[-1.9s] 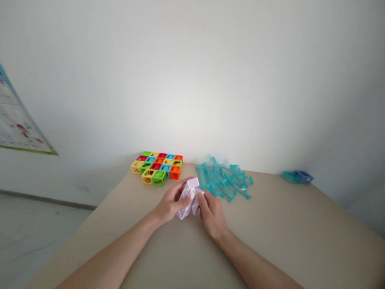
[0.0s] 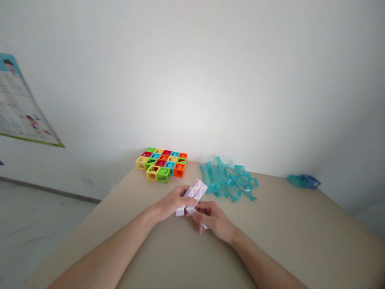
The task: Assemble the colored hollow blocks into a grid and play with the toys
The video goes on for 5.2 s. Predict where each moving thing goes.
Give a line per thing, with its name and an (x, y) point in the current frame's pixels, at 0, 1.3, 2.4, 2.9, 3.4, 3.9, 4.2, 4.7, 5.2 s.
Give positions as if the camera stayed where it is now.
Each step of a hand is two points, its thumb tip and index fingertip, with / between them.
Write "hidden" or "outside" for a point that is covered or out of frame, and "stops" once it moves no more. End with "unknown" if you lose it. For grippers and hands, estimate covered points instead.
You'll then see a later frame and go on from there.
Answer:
purple and white snake puzzle: (194, 197) (190, 199) (189, 193) (198, 194) (186, 194) (183, 194) (185, 181) (182, 187) (187, 193)
left hand: (197, 202)/(196, 197) (192, 185)/(188, 184) (187, 181)/(184, 179) (182, 182)/(182, 166) (178, 177)/(176, 170) (180, 177)/(167, 162) (179, 177)/(180, 168) (181, 172)/(179, 171) (186, 180)/(184, 175)
right hand: (191, 213)/(190, 221) (195, 200)/(188, 212) (196, 202)/(193, 212) (208, 200)/(214, 221) (204, 204)/(201, 225) (202, 208)/(201, 230) (193, 202)/(197, 218) (195, 207)/(193, 222) (193, 209)/(189, 222)

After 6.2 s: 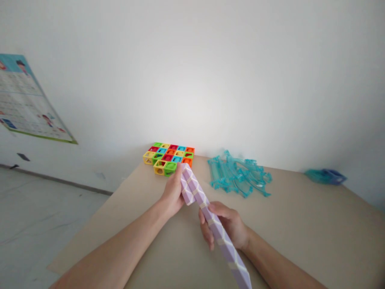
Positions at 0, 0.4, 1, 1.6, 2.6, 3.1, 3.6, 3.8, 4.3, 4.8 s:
purple and white snake puzzle: (209, 215) (209, 220) (209, 221) (210, 232) (219, 225) (217, 232) (226, 229) (224, 226) (208, 226) (205, 229)
left hand: (183, 163)/(189, 173) (185, 166)/(189, 173) (183, 165)/(186, 172) (201, 184)/(200, 193) (206, 187)/(206, 196) (202, 187)/(211, 192) (208, 199)/(210, 193) (211, 194)/(209, 194) (205, 181)/(196, 195) (199, 180)/(195, 194)
right hand: (208, 204)/(201, 220) (204, 197)/(198, 219) (207, 198)/(201, 218) (202, 197)/(206, 213) (208, 199)/(208, 216) (202, 200)/(204, 216) (211, 194)/(203, 209) (209, 195)/(202, 205) (202, 196)/(196, 209) (198, 199)/(198, 214)

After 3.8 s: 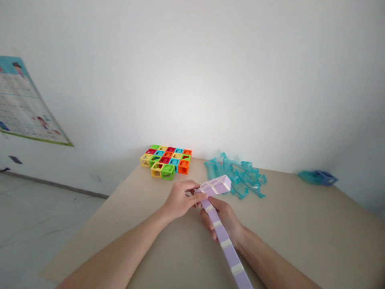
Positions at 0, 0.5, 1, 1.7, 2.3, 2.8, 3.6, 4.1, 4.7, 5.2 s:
purple and white snake puzzle: (220, 228) (204, 228) (201, 231) (219, 221) (214, 228) (215, 224) (200, 229) (191, 232) (180, 231) (176, 236)
left hand: (207, 196)/(205, 196) (202, 183)/(193, 198) (195, 182)/(192, 197) (190, 174)/(188, 178) (188, 176)/(187, 184) (205, 191)/(202, 192) (189, 171)/(191, 187) (200, 185)/(205, 204) (205, 193)/(205, 214) (209, 194)/(205, 205)
right hand: (205, 197)/(198, 207) (198, 198)/(192, 212) (194, 201)/(194, 216) (210, 194)/(204, 202) (205, 192)/(198, 205) (202, 194)/(201, 208) (198, 197)/(191, 217) (203, 193)/(202, 193) (214, 198)/(206, 187) (211, 194)/(211, 205)

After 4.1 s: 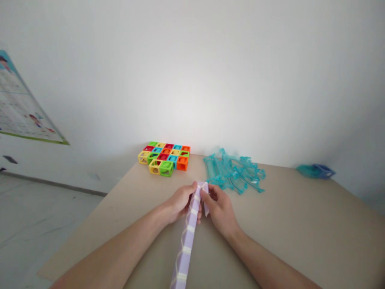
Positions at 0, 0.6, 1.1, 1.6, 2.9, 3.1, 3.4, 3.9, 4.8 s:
purple and white snake puzzle: (191, 227) (180, 227) (176, 231) (196, 251) (253, 185) (257, 163) (252, 153) (232, 155) (237, 156)
left hand: (199, 181)/(205, 200) (205, 189)/(205, 210) (209, 190)/(205, 201) (226, 238)/(223, 243) (191, 188)/(190, 195) (202, 185)/(202, 186) (202, 187)/(202, 188) (198, 184)/(199, 185) (170, 166)/(167, 159)
right hand: (203, 189)/(202, 189) (214, 194)/(205, 183) (211, 190)/(210, 201) (227, 219)/(234, 233) (314, 188)/(309, 187) (310, 173)/(300, 172) (294, 161)/(292, 165) (272, 162)/(271, 162) (244, 188)/(241, 188)

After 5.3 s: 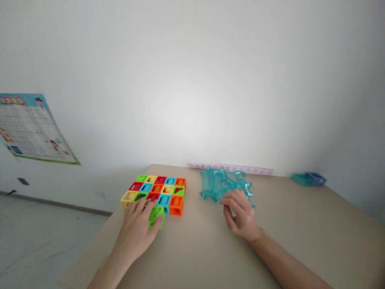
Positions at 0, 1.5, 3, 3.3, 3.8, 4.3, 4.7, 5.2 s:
grid of colored hollow blocks: (155, 194) (163, 231) (184, 237) stops
red hollow block: (161, 181) (171, 205) (186, 208) (186, 209) (187, 206) (186, 196) (189, 192) (185, 196)
red hollow block: (136, 187) (139, 210) (154, 219) stops
yellow hollow block: (151, 179) (160, 200) (173, 206) (174, 207) (174, 205) (172, 201) (176, 207) hidden
green hollow block: (142, 178) (149, 197) (160, 205) (161, 206) (161, 206) (160, 204) (162, 206) (168, 202)
yellow hollow block: (128, 198) (128, 226) (147, 239) stops
green hollow block: (140, 197) (141, 231) (165, 238) (164, 244) stops
left hand: (159, 214)/(158, 203) (151, 270)/(146, 245) (174, 238)/(178, 228) (170, 185)/(174, 186) (175, 204)/(180, 202) (175, 201)/(179, 196) (175, 196)/(176, 198) (170, 204)/(167, 203)
right hand: (227, 206)/(221, 206) (204, 229)/(194, 218) (209, 212)/(206, 209) (208, 214)/(201, 210) (185, 211)/(189, 209) (184, 204)/(188, 205) (189, 193)/(194, 200) (182, 198)/(187, 203)

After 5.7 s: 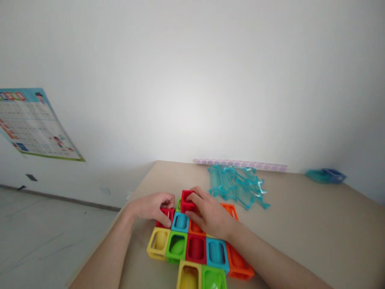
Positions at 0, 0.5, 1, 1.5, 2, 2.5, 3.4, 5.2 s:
red hollow block: (189, 201) (191, 201) (204, 187) (192, 190) (200, 185) (198, 189) (198, 190) (193, 192)
red hollow block: (166, 217) (172, 194) (185, 199) (193, 206) (195, 204) (195, 206) stops
yellow hollow block: (159, 243) (159, 243) (159, 243) (159, 243) (159, 243) (159, 243) (159, 243) (168, 214)
green hollow block: (177, 246) (177, 246) (177, 246) (177, 246) (177, 246) (177, 246) (177, 246) (165, 239)
left hand: (171, 227)/(169, 211) (174, 193)/(174, 183) (186, 210)/(189, 185) (192, 207)/(194, 195) (193, 214)/(194, 192) (193, 211)/(196, 187) (194, 213)/(195, 192) (160, 229)/(173, 216)
right hand: (188, 212)/(187, 206) (191, 209)/(191, 206) (202, 190)/(205, 191) (193, 200)/(192, 192) (204, 193)/(201, 188) (204, 191)/(198, 186) (203, 192)/(199, 178) (191, 208)/(190, 183)

